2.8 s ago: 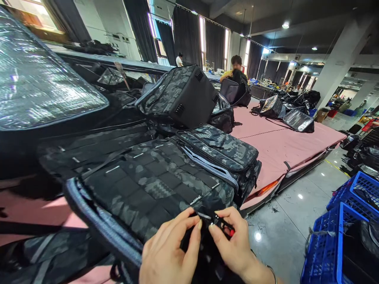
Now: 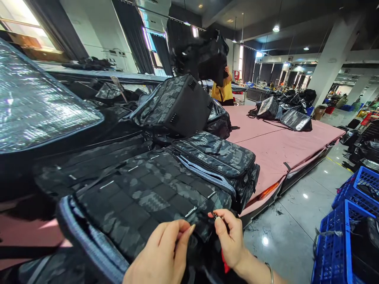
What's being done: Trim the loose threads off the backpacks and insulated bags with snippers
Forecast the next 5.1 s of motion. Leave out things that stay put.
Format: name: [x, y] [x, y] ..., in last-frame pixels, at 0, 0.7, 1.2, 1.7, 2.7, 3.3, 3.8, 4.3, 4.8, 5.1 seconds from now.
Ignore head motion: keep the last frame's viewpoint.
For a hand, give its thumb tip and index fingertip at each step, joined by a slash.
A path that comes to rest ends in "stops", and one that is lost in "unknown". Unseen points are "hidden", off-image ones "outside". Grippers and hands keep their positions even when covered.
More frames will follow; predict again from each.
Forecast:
thread snippers with red ribbon: [218, 220] [221, 234] [222, 234] [223, 233] [217, 232] [217, 231] [213, 232] [215, 229] [217, 224] [211, 225]
black camouflage backpack: [163, 201] [162, 207] [162, 208] [160, 210] [160, 210] [159, 211] [160, 211] [158, 210] [162, 205] [162, 205]
left hand: [190, 230]/[188, 233] [191, 226]/[191, 236] [191, 228]/[193, 228] [178, 228]/[176, 232] [176, 234]/[182, 228] [188, 233]/[190, 230] [188, 232]/[190, 232] [192, 233]/[192, 233] [189, 220]/[191, 223] [188, 222]/[189, 224]
right hand: [216, 220]/[209, 218] [220, 239]/[214, 234] [219, 239]/[214, 236] [218, 238]/[217, 228] [212, 238]/[211, 231] [212, 239]/[211, 229] [210, 240]/[210, 231] [210, 237]/[214, 229] [210, 230]/[212, 222] [210, 229]/[207, 222]

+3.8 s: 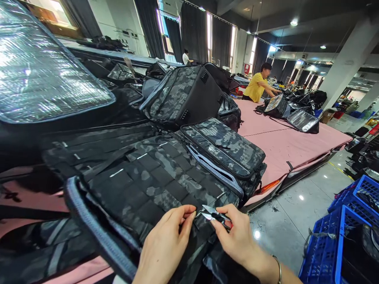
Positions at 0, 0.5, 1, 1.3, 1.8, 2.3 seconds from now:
left hand: [194, 213]/[195, 213] [200, 213]/[198, 214] [197, 201]/[197, 205] [195, 204]/[196, 206] [196, 206]/[195, 208] [202, 197]/[203, 199]
right hand: [214, 223]/[214, 215] [215, 220]/[217, 214] [214, 214]/[216, 207] [215, 213]/[213, 206] [211, 215]/[209, 210] [216, 217]/[216, 211]

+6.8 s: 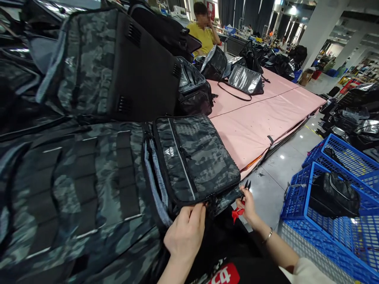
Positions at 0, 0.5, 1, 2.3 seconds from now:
thread snippers with red ribbon: [245, 195] [241, 205] [216, 219] [215, 215]
black camouflage backpack: [110, 197] [111, 195] [110, 198] [115, 209]
left hand: [200, 207]/[199, 204] [196, 212]/[197, 216] [196, 213]/[197, 218] outside
right hand: [242, 188]/[241, 193] [239, 209]/[236, 203] [213, 222]/[216, 219] [210, 222]/[209, 218]

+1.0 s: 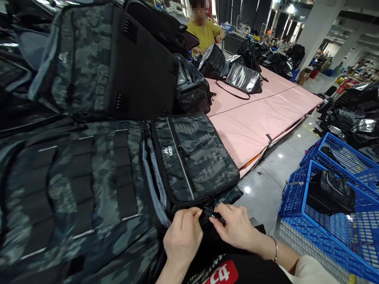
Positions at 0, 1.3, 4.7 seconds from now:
thread snippers with red ribbon: [217, 216] [216, 213] [255, 186]
black camouflage backpack: [110, 196] [116, 206] [123, 156]
left hand: [196, 210]/[198, 215] outside unknown
right hand: [214, 219]/[216, 216] [211, 219]/[210, 215] [250, 186]/[243, 180]

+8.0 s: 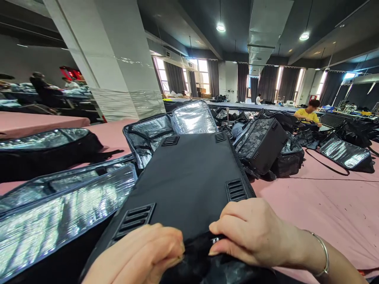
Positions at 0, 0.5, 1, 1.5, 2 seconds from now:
thread snippers with red ribbon: [216, 239] [254, 211] [253, 216] [242, 228] [240, 227]
black camouflage backpack: [184, 201] [183, 197] [190, 195] [187, 193] [188, 192]
right hand: [210, 257]/[216, 240] [246, 216]/[244, 206] [246, 226]/[247, 211] [237, 238]/[237, 226] [234, 239]/[236, 225]

